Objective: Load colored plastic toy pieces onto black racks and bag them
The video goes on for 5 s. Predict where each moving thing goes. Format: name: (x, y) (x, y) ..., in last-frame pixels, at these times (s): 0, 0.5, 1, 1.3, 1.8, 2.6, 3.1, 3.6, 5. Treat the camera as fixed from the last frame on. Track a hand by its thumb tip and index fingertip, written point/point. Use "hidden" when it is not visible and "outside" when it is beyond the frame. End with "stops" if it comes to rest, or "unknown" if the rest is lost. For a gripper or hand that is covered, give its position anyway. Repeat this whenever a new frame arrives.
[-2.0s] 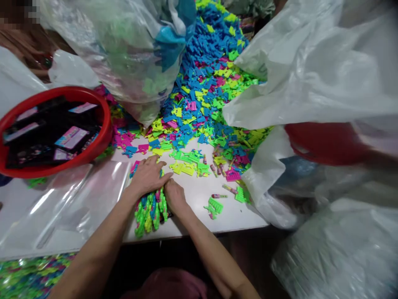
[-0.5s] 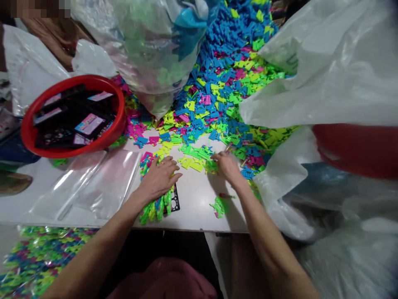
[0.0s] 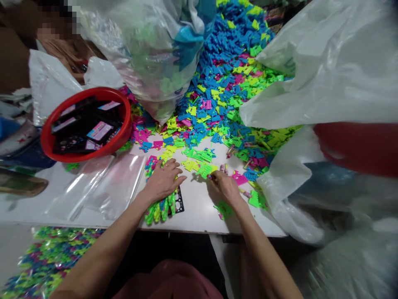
green plastic toy piece: (206, 170) (199, 197) (173, 203) hidden hidden hidden hidden hidden hidden
green plastic toy piece: hidden hidden hidden (205, 155) (205, 155) (205, 155) (205, 155) (203, 155) (207, 167)
pink plastic toy piece: (239, 179) (239, 179) (239, 179) (236, 178) (223, 175) stops
left hand: (184, 176)/(181, 174) (183, 176)/(181, 174) (187, 186)/(183, 175) (186, 187)/(183, 176) (186, 186)/(183, 176) (185, 190)/(185, 180) (184, 194)/(185, 186) (199, 160)/(198, 155) (224, 168)/(211, 161)
right hand: (212, 179)/(211, 177) (182, 198)/(181, 200) (184, 202)/(180, 198) (241, 180)/(237, 177) (248, 163)/(247, 160) (229, 171)/(229, 167) (239, 163)/(239, 155) (221, 163)/(219, 164) (220, 180)/(215, 177)

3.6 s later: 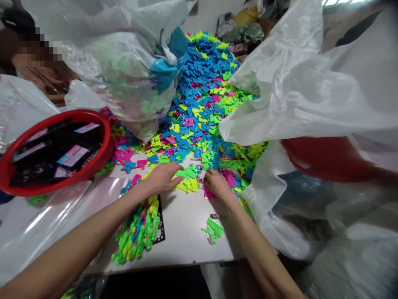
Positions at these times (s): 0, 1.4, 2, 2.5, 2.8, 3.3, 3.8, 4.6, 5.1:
clear plastic bag: (93, 212) (93, 212) (93, 212) (93, 212) (93, 212) (93, 212) (93, 212) (83, 220) outside
green plastic toy piece: (187, 173) (190, 187) (182, 190) (177, 218) (174, 235) hidden hidden hidden hidden
small patterned tube: hidden (202, 202) (189, 206) hidden hidden hidden hidden hidden hidden
left hand: (181, 181)/(181, 175) (203, 190)/(192, 182) (195, 198)/(184, 186) (173, 205)/(176, 190) (168, 230)/(168, 206) (151, 242)/(154, 219) (114, 198)/(123, 186) (106, 213)/(110, 208) outside
right hand: (206, 180)/(204, 181) (202, 203)/(197, 199) (191, 208)/(188, 207) (174, 218)/(174, 216) (164, 240)/(160, 237) (163, 240)/(159, 234) (155, 201)/(161, 187) unknown

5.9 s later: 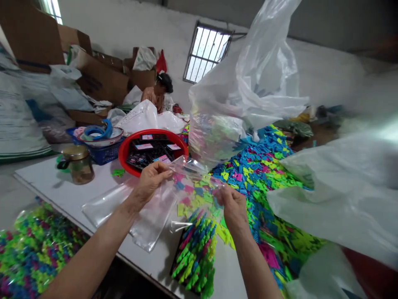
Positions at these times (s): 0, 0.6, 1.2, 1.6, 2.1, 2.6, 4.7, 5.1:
clear plastic bag: (194, 198) (190, 195) (171, 220) (174, 224) (170, 222) (193, 177) (223, 190) (212, 203)
left hand: (174, 171)/(167, 171) (177, 178)/(170, 177) (195, 192)/(189, 182) (187, 199)/(190, 188) (192, 183)/(184, 189) (199, 147)/(196, 151) (206, 209)/(200, 208) (200, 194)/(196, 203)
right hand: (220, 184)/(219, 202) (207, 173)/(203, 174) (188, 175)/(193, 185) (186, 184)/(197, 185) (192, 181)/(194, 174) (209, 178)/(217, 171) unknown

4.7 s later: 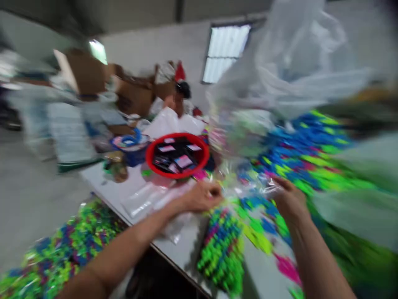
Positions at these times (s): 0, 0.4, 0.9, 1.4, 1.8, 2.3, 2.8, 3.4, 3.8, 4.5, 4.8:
black rack loaded with colored toys: (222, 249) (222, 249) (221, 266) outside outside outside outside (280, 274) (274, 234) (221, 234) (216, 239)
clear plastic bag: (246, 183) (238, 203) (236, 223) (238, 236) (248, 251) (231, 250) (239, 256) (289, 285) (280, 233) (220, 248) (216, 247)
left hand: (230, 204)/(224, 203) (226, 194)/(222, 203) (203, 231)/(211, 228) unknown

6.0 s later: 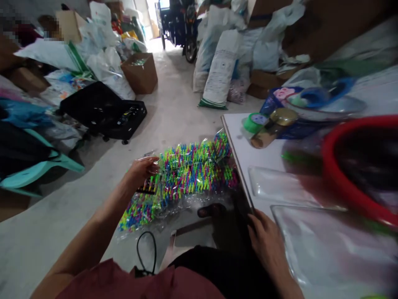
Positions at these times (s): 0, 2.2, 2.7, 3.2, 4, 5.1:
right hand: (252, 224)/(249, 215) outside unknown

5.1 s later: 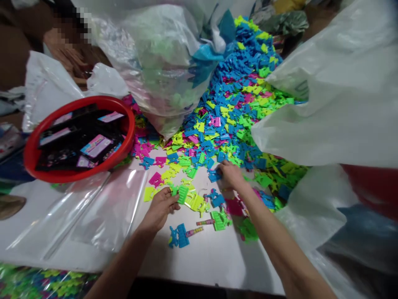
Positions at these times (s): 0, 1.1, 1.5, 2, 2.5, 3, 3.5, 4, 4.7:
green plastic toy piece: (180, 194) (179, 218) (181, 229) (185, 236) (179, 253) (176, 244) (181, 250) (184, 254) (160, 238)
small patterned tube: hidden (194, 223) (198, 228) (201, 237) (197, 253) (194, 246) (199, 252) (202, 255) (176, 241)
left hand: (184, 194)/(175, 192) (182, 218)/(178, 209) (185, 227)/(181, 216) (190, 235)/(187, 224) (186, 251)/(181, 240) (184, 243)/(177, 235) (189, 246)/(181, 237) (190, 250)/(184, 241) (167, 232)/(167, 227)
right hand: (222, 171)/(219, 170) (189, 223)/(187, 219) (192, 228)/(190, 223) (194, 238)/(192, 236) (190, 254)/(189, 254) (190, 248)/(188, 246) (192, 252)/(192, 249) (196, 253)/(195, 252) (210, 235)/(205, 232)

